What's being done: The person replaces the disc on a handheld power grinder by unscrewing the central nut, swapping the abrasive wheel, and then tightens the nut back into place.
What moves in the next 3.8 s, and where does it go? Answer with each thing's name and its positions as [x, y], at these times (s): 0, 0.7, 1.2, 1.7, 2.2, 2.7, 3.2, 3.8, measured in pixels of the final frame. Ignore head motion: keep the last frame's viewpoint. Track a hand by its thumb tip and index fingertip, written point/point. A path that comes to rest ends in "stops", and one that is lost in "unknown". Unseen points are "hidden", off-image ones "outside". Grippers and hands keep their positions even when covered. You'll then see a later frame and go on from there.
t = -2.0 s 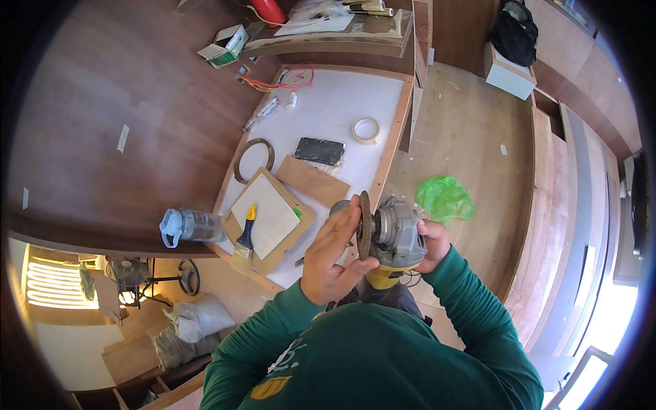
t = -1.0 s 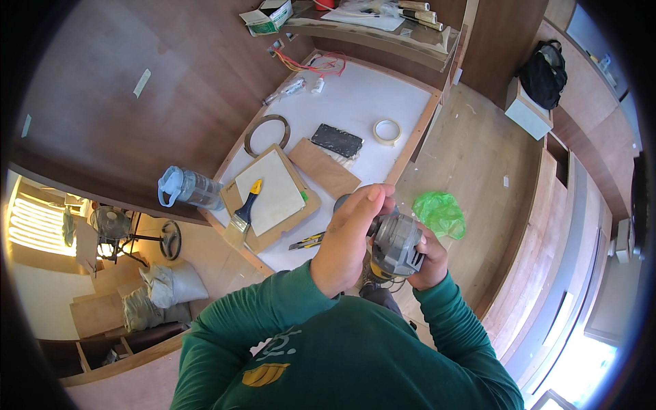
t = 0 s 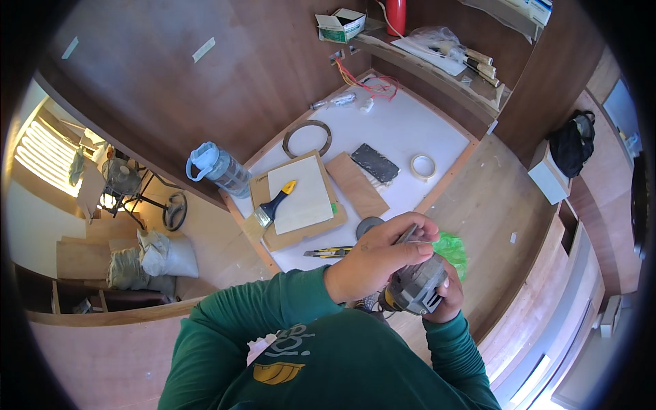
yellow angle grinder: [412, 284] [437, 284] [426, 275] [417, 236] [363, 199] [362, 201] [356, 202] [342, 211]
left hand: [424, 250]/[436, 234] [429, 282]/[445, 226] [432, 222]/[442, 176] [392, 289]/[386, 259] [373, 233]/[356, 233] [374, 234]/[360, 233] [368, 237]/[352, 234] [296, 324]/[303, 321]
right hand: [444, 285]/[412, 252] [463, 292]/[426, 236] [476, 261]/[430, 229] [471, 207]/[427, 198] [410, 298]/[409, 302] [419, 325]/[422, 325] [405, 295]/[407, 303] [391, 292]/[394, 299]

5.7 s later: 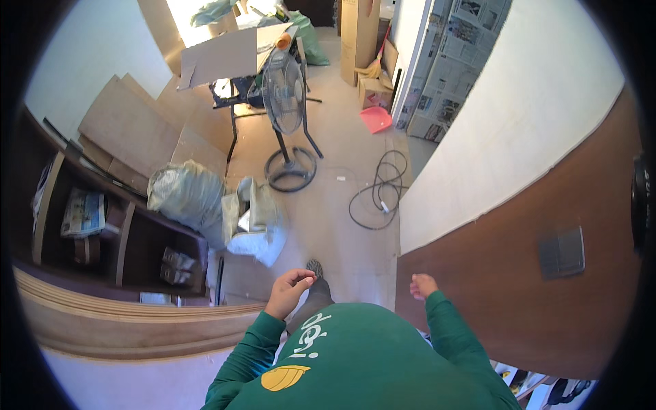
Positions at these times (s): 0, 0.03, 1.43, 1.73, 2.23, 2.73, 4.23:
pedestal fan with wire grille: [284, 94] [284, 94] [284, 94] [284, 94] [283, 100] [278, 113] [363, 219]
left hand: [311, 278]/[314, 274] [307, 269]/[310, 265] [300, 123]/[295, 136] [254, 81]/[257, 86] [263, 95]/[263, 100] [256, 110]/[259, 106] [340, 186]/[338, 185]
right hand: [414, 278]/[412, 282] [413, 280]/[412, 284] [419, 212]/[418, 217] [412, 228]/[413, 235] [384, 220]/[383, 229] [370, 244]/[367, 255] outside

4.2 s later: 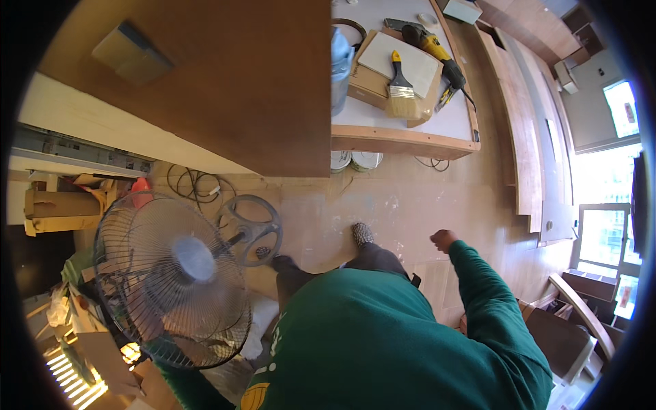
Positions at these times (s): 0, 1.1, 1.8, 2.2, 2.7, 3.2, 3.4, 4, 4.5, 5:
pedestal fan with wire grille: [174, 277] [406, 283] [483, 274] [521, 275] [549, 289] [542, 317] [542, 328] [525, 349] [499, 359] [505, 363]
left hand: [154, 296]/[158, 292] [355, 303]/[354, 303] [461, 276]/[458, 274] [510, 276]/[506, 274] [536, 290]/[530, 294] [527, 320]/[522, 324] [525, 332]/[521, 335] [499, 362]/[498, 360] [466, 381]/[468, 376] [472, 381]/[474, 379]
right hand: [434, 245]/[433, 244] [502, 225]/[501, 222] [531, 251]/[530, 253] [534, 227]/[532, 229] [541, 220]/[540, 220] [547, 239]/[546, 238] [546, 238]/[545, 237] [549, 235]/[548, 234] [552, 234]/[552, 233] [551, 239]/[551, 239]

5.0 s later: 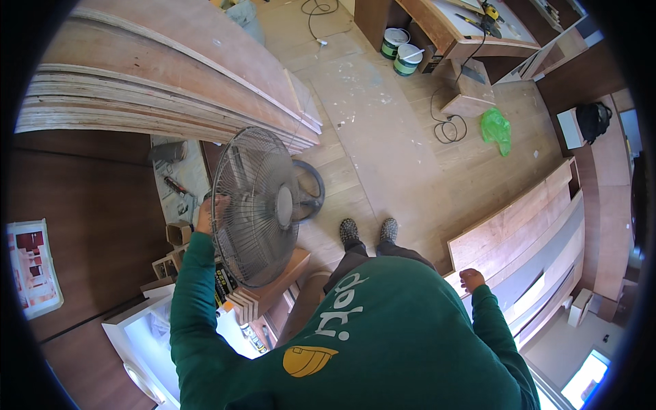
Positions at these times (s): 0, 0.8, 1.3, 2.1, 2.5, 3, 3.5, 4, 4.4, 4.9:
pedestal fan with wire grille: [256, 207] [275, 191] [276, 186] [276, 186] [276, 186] [276, 186] [283, 184] [287, 188] [275, 198] [281, 182]
left hand: [218, 195]/[221, 200] [236, 177]/[235, 182] [194, 169]/[197, 179] [301, 233]/[308, 221] [362, 227]/[366, 229] [224, 173]/[205, 168] [242, 173]/[216, 174] [252, 178]/[223, 179] [235, 186]/[211, 190] [283, 137]/[277, 145]
right hand: [460, 274]/[459, 275] [455, 281]/[454, 285] [451, 275]/[448, 276] [443, 284]/[444, 278] [448, 260]/[449, 258] [476, 194]/[476, 198] [459, 153]/[459, 154] [467, 168]/[467, 171] [454, 166]/[456, 170] [465, 168]/[469, 172]

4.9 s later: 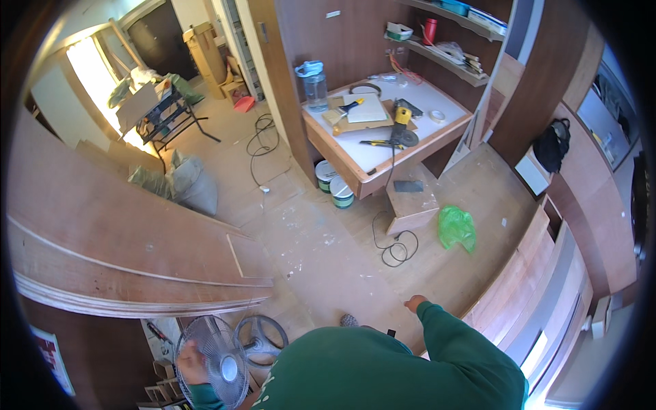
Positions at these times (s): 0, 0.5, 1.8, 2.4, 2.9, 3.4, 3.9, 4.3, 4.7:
black extension cord with white socket: [263, 184] [263, 184] [263, 184] [263, 184] [263, 184] [263, 184] [263, 184] [267, 160] [266, 165]
left hand: [195, 345]/[197, 345] [247, 368]/[296, 362] [254, 269]/[257, 274] [244, 244]/[243, 254] [247, 231]/[245, 240] [255, 176]/[255, 183] [267, 156]/[266, 159] [268, 157]/[264, 156] [261, 153]/[259, 160]
right hand: [402, 303]/[410, 302] [397, 307]/[404, 311] [368, 263]/[377, 271] [317, 177]/[319, 180] [273, 97]/[274, 94] [272, 60]/[272, 54] [280, 64]/[279, 52] [278, 64]/[275, 52] [278, 64]/[275, 56]

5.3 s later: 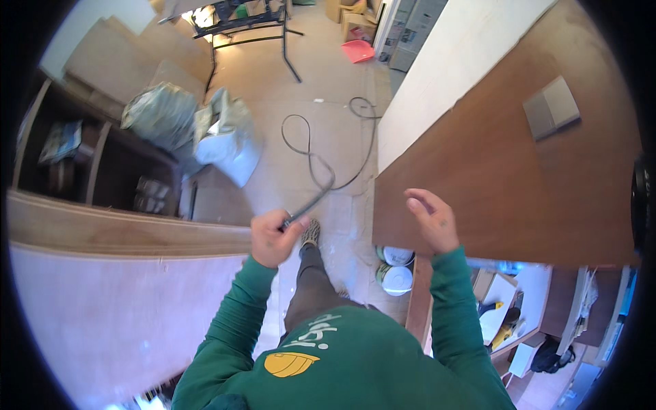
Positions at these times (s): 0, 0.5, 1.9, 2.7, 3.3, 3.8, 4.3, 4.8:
black extension cord with white socket: [292, 218] [284, 392] outside outside outside outside outside outside
left hand: [303, 220]/[285, 234] outside outside unknown
right hand: [413, 202]/[411, 194] [358, 322]/[357, 319] outside outside outside outside [432, 393]/[434, 390] [408, 330]/[411, 320]

